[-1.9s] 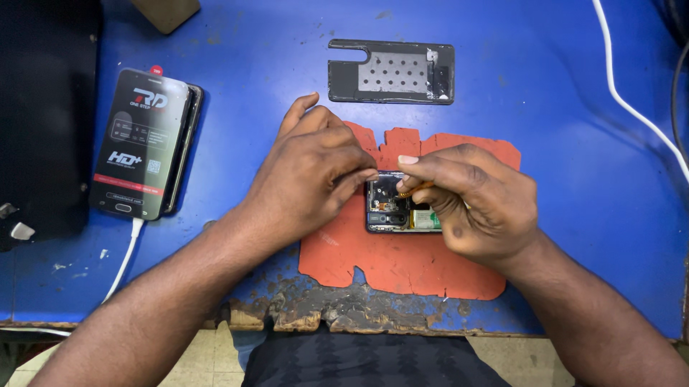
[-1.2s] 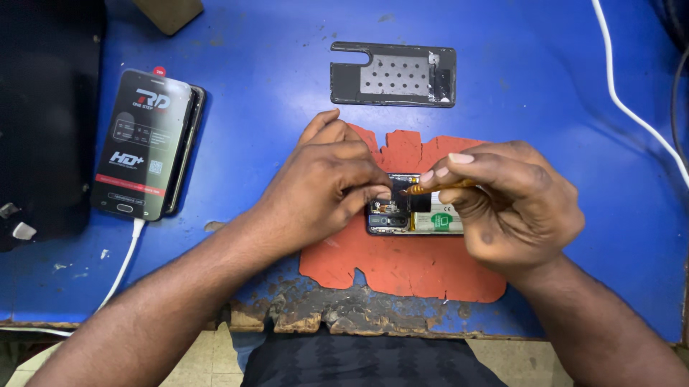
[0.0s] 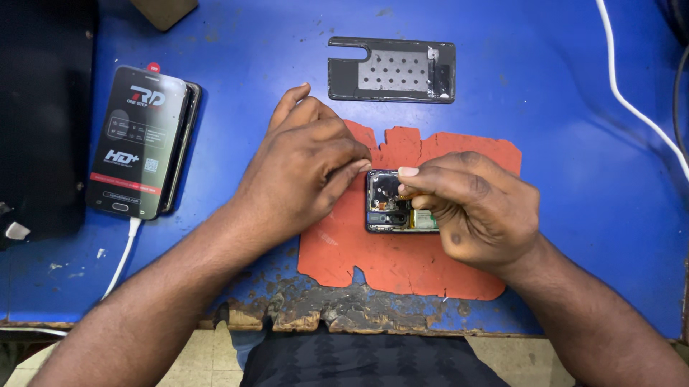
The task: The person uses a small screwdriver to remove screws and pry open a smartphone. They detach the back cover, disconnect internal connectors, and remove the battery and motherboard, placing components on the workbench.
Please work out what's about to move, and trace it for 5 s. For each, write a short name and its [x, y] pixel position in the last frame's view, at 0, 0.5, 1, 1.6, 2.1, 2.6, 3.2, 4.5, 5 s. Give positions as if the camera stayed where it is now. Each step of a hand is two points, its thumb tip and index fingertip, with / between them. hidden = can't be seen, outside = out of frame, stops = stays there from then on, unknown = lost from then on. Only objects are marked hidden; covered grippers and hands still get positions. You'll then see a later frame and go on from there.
small orange screwdriver: [405, 195] [403, 197] [396, 199] [388, 202] [396, 194] hidden hidden [606, 100] [615, 96]
left hand: [362, 168]/[360, 162] [365, 170]/[361, 164] [368, 173]/[364, 164] [369, 175]/[365, 166] [372, 176]/[364, 169] [378, 180]/[358, 174] [364, 184]/[367, 174] [412, 67]/[403, 59] [434, 239]/[459, 165]
right hand: [423, 182]/[412, 169] [407, 193]/[405, 175] [417, 208]/[388, 206] [427, 194]/[389, 190] [439, 194]/[397, 180] [428, 201]/[385, 194] [423, 196]/[381, 190] [598, 101]/[642, 68] [607, 98]/[654, 63]

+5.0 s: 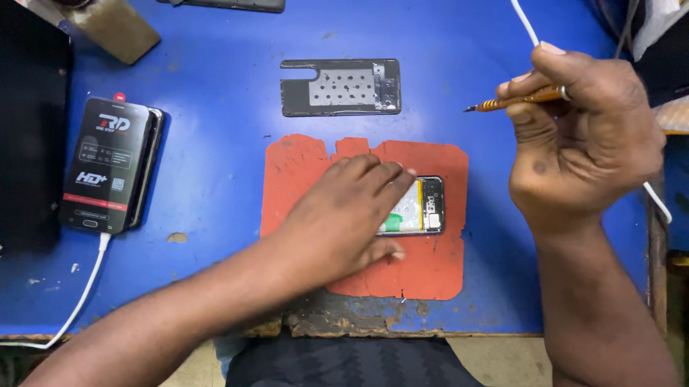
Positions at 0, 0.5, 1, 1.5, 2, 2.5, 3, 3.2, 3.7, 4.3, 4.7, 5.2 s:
small orange screwdriver: [519, 100] [472, 135] [402, 173] [383, 180] [383, 180] [383, 181] [383, 182] [382, 181] [392, 174] [410, 169] [426, 159] [414, 164]
opened smartphone with exposed battery: [384, 205] [347, 209] stops
left hand: [392, 246]/[405, 174] [352, 243]/[370, 180] [352, 252]/[362, 187] [354, 253]/[362, 192] [359, 238]/[360, 199] [353, 214]/[355, 196] [353, 180]/[343, 175] [369, 190]/[367, 179] [370, 198]/[366, 181] [378, 199]/[373, 180] [372, 191]/[370, 184] [372, 193]/[370, 184]
right hand: [515, 102]/[543, 69] [465, 127]/[488, 98] [399, 171]/[402, 146] [381, 179]/[380, 159] [404, 168]/[379, 157] [410, 183]/[368, 166] [394, 181]/[363, 165] [408, 181]/[368, 162] [411, 174]/[379, 151] [417, 168]/[406, 139] [424, 155]/[416, 124] [404, 181]/[391, 161]

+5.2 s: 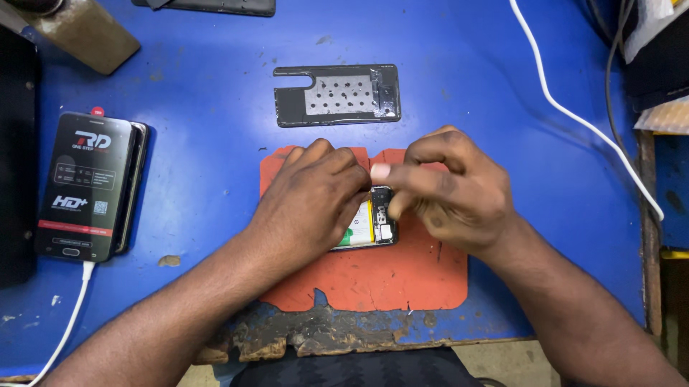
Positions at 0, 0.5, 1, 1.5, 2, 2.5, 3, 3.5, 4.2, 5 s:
small orange screwdriver: [408, 169] [396, 173] [386, 177] [396, 179] [394, 185] [426, 180] [396, 198] hidden hidden [392, 196]
left hand: [363, 199]/[360, 190] [363, 198]/[358, 189] [362, 196]/[360, 189] [364, 197]/[359, 190] [371, 193]/[359, 186] [378, 204]/[377, 192] [366, 197]/[363, 189] stops
right hand: [396, 186]/[384, 168] [423, 178]/[388, 167] [408, 176]/[387, 168] [412, 177]/[387, 160] [408, 179]/[383, 160] [420, 176]/[428, 151] [404, 188]/[385, 166] [422, 212]/[378, 206] [436, 207]/[386, 193] [414, 198]/[377, 177]

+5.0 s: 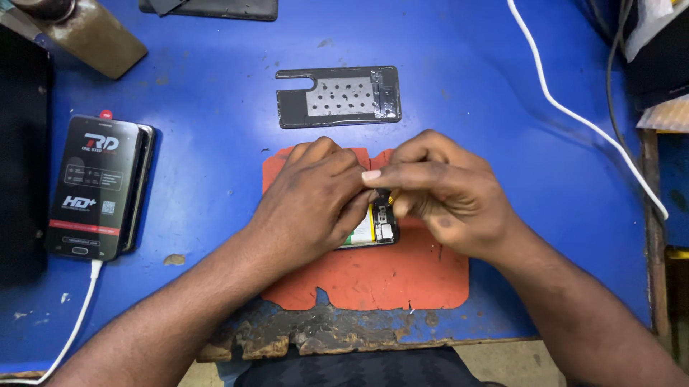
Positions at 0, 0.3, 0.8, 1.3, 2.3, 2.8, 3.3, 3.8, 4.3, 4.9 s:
small orange screwdriver: [392, 198] [390, 201] [418, 188] [398, 195] hidden hidden hidden hidden [403, 197] [384, 214]
left hand: [365, 199]/[362, 190] [368, 199]/[361, 190] [377, 214]/[375, 202] [365, 196]/[356, 191] [355, 197]/[359, 191] [360, 197]/[358, 192] [356, 196]/[356, 195] [361, 199]/[356, 196] [371, 215]/[365, 203] [355, 200]/[353, 197]
right hand: [414, 200]/[376, 179] [413, 196]/[377, 181] [412, 187]/[419, 163] [397, 193]/[381, 170] [422, 212]/[371, 203] [416, 211]/[376, 195] [416, 206]/[367, 193] [412, 200]/[371, 193] [408, 192]/[410, 168] [395, 204]/[375, 187]

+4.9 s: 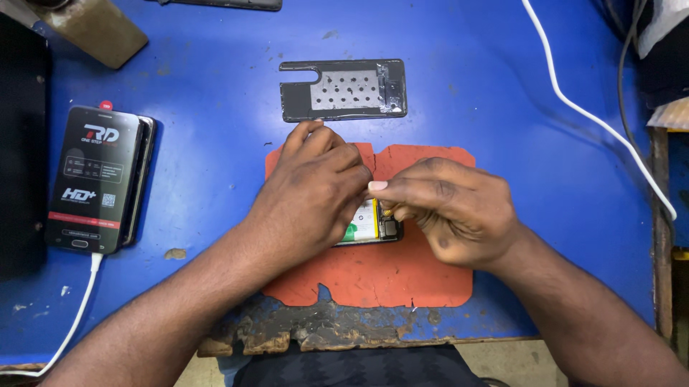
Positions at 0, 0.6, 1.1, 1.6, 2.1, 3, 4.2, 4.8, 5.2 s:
small orange screwdriver: [389, 210] hidden hidden hidden hidden hidden [387, 229] hidden hidden
right hand: [400, 199]/[380, 182] [396, 229]/[370, 230] [420, 222]/[368, 219] [415, 216]/[370, 212] [418, 217]/[370, 217] [399, 216]/[365, 208] [419, 216]/[375, 212] [415, 249]/[373, 256] [411, 247]/[368, 256]

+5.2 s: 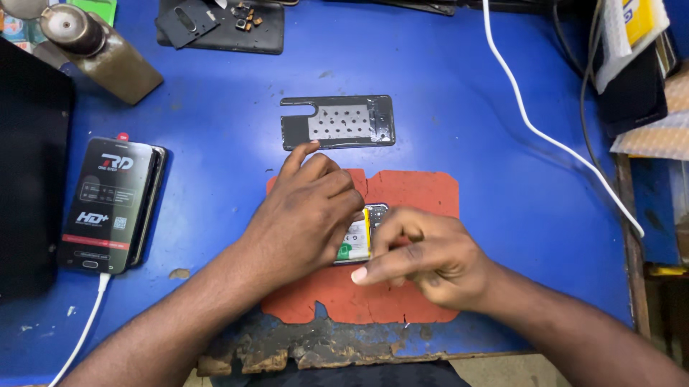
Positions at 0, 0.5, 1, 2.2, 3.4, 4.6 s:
left hand: [347, 216]/[350, 213] [348, 222]/[353, 213] [350, 230]/[352, 219] [366, 235]/[363, 220] [352, 232]/[356, 225] [352, 229]/[351, 226]
right hand: [404, 265]/[363, 273] [411, 267]/[365, 268] [410, 257]/[370, 259] [422, 235]/[410, 220] [403, 257]/[374, 254] [411, 263]/[379, 264]

